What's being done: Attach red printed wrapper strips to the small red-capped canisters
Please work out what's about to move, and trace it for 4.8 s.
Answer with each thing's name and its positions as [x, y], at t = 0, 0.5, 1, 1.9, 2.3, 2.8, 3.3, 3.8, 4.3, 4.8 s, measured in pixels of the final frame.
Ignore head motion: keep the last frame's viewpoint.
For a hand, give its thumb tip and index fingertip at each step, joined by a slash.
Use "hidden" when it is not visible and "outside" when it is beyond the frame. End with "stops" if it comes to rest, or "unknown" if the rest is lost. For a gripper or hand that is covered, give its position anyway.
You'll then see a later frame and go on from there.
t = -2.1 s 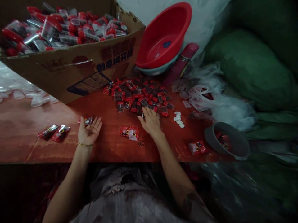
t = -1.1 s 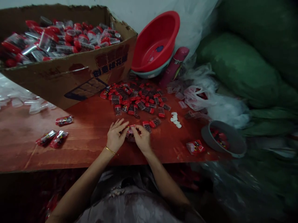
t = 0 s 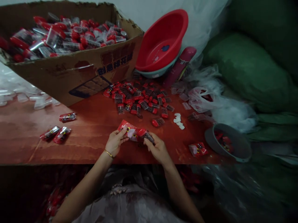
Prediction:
small red-capped canister: [146, 135] [142, 143] [140, 144] [139, 134] [150, 128] [150, 122] [150, 122] [150, 122] [150, 122] [149, 126]
red printed wrapper strip: [128, 129] [129, 133] [129, 133] [152, 82] [150, 87] [147, 93] [144, 99] [132, 130] [131, 133] [129, 132]
left hand: [128, 128]/[125, 131] [130, 130]/[130, 132] [130, 134]/[131, 134] [139, 143]/[135, 141] [125, 129]/[125, 128] [124, 128]/[125, 127] [133, 116]/[134, 118] [133, 128]/[132, 130] [129, 133]/[127, 134] [126, 130]/[123, 132]
right hand: [145, 138]/[143, 133] [141, 146]/[139, 144] [138, 146]/[137, 146] [139, 138]/[137, 135] [147, 130]/[149, 128] [146, 93]/[147, 86] [144, 105]/[138, 102] [140, 131]/[136, 131] [140, 130]/[137, 130] [148, 129]/[151, 125]

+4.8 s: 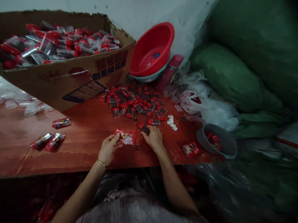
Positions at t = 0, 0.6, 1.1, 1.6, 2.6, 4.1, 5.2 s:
small red-capped canister: [144, 129] [138, 148] [132, 146] [131, 143] [122, 139] [68, 130] [68, 130]
red printed wrapper strip: [124, 136] [122, 136] [120, 138] [118, 135] [117, 135] [68, 130] [68, 130]
small red-capped canister: [154, 122] [154, 122] [154, 122] [154, 122] [154, 122] [138, 130] hidden
red printed wrapper strip: hidden hidden hidden hidden hidden [129, 137] [132, 123]
left hand: [121, 134]/[119, 136] [118, 132]/[119, 136] [120, 135]/[121, 135] [126, 141]/[123, 136] [125, 138]/[126, 138] [120, 136]/[123, 133] [124, 130]/[120, 117]
right hand: [143, 132]/[146, 128] [138, 152]/[138, 142] [133, 151]/[133, 141] [130, 146]/[131, 136] [123, 145]/[123, 134] [137, 133]/[140, 127] [136, 124]/[136, 134]

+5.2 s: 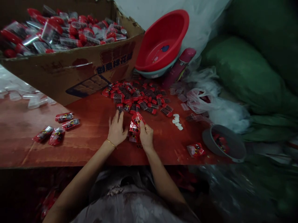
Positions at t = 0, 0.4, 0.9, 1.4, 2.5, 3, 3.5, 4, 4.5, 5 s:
small red-capped canister: hidden hidden hidden [145, 128] [138, 140] [135, 136] [130, 135] [110, 128] [71, 127] [71, 127]
red printed wrapper strip: [136, 120] [133, 119] [134, 116] [121, 121] [125, 129] [123, 128] [122, 130] [109, 127] [71, 127] [71, 127]
small red-capped canister: hidden hidden hidden hidden hidden hidden hidden hidden [155, 123] [156, 131]
left hand: [128, 127]/[124, 113] [128, 121]/[127, 125] [132, 122]/[130, 116] [123, 118]/[120, 122] [127, 127]/[126, 131] [131, 133]/[129, 128] [131, 131]/[129, 129] [118, 130]/[118, 130] [115, 128]/[114, 123] [117, 133]/[116, 126]
right hand: [141, 121]/[141, 131] [138, 118]/[134, 123] [140, 117]/[136, 117] [144, 130]/[148, 120] [139, 144]/[138, 134] [135, 140]/[136, 131] [130, 142]/[132, 130] [132, 130]/[132, 129] [157, 128]/[154, 121] [138, 137]/[134, 135]

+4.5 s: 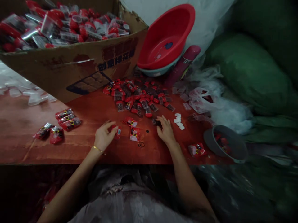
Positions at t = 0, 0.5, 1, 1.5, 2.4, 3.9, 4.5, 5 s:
small red-capped canister: [157, 122] [157, 130] [157, 130] [157, 130] [158, 128] [140, 142] [133, 138] [133, 135]
red printed wrapper strip: [116, 131] [116, 134] [123, 128] [124, 132] [128, 130] [126, 135] [124, 129] [127, 130]
left hand: [116, 126]/[115, 122] [117, 131]/[117, 125] [121, 125]/[122, 122] [127, 130]/[126, 132] [129, 130]/[127, 131] [132, 136]/[131, 136] [130, 135]/[130, 135] [133, 138]/[136, 141]
right hand: [159, 127]/[155, 120] [139, 136]/[135, 134] [123, 136]/[123, 129] [134, 135]/[128, 132] [152, 126]/[155, 123] [144, 144]/[143, 140] [134, 144]/[133, 141] [136, 140]/[135, 139]

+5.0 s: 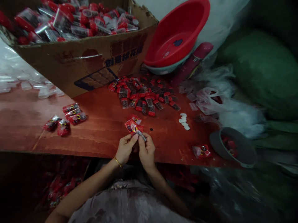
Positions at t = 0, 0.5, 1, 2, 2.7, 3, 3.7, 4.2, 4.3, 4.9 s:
small red-capped canister: [137, 131] [132, 132] [84, 111] [87, 110] stops
red printed wrapper strip: [132, 127] [128, 129] [84, 111] [87, 110] stops
red printed wrapper strip: [136, 120] [136, 120] [136, 120] [132, 122] [137, 117] [139, 116] [140, 117] [135, 121] [136, 123] [137, 126]
small red-capped canister: hidden hidden [152, 112] [157, 129] [157, 129] [157, 129] [157, 129] [159, 130] [157, 133] [159, 139]
left hand: [138, 135]/[141, 137] [136, 132]/[139, 133] [77, 109]/[92, 109] [129, 123]/[131, 123] [130, 125]/[132, 122] [132, 119]/[133, 114] [140, 123]/[141, 121] [136, 119]/[132, 122] [138, 120]/[134, 123] [137, 123]/[135, 127]
right hand: [140, 137]/[139, 136] [134, 139]/[136, 139] [150, 116]/[151, 109] [148, 135]/[147, 130] [140, 119]/[138, 125] [142, 119]/[139, 125] [143, 121]/[140, 126] [164, 129]/[154, 123] [164, 132]/[156, 127] [159, 145]/[159, 136]

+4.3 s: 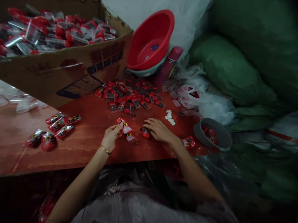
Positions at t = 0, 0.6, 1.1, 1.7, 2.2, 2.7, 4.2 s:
red printed wrapper strip: [124, 126] [125, 129] [126, 132] [124, 132] [123, 132] [121, 131] [114, 130]
small red-capped canister: [146, 133] [147, 139] [136, 145] [135, 145] [133, 143] [133, 140] [120, 135]
left hand: [124, 122]/[122, 126] [124, 125]/[123, 130] [124, 127]/[124, 134] [120, 128]/[123, 133] [125, 133]/[125, 133] [129, 139]/[125, 133] [123, 132]/[126, 131]
right hand: [153, 130]/[144, 127] [147, 144]/[147, 135] [137, 150]/[136, 141] [136, 150]/[136, 141] [134, 149]/[134, 140] [132, 144]/[132, 136] [125, 143]/[124, 137]

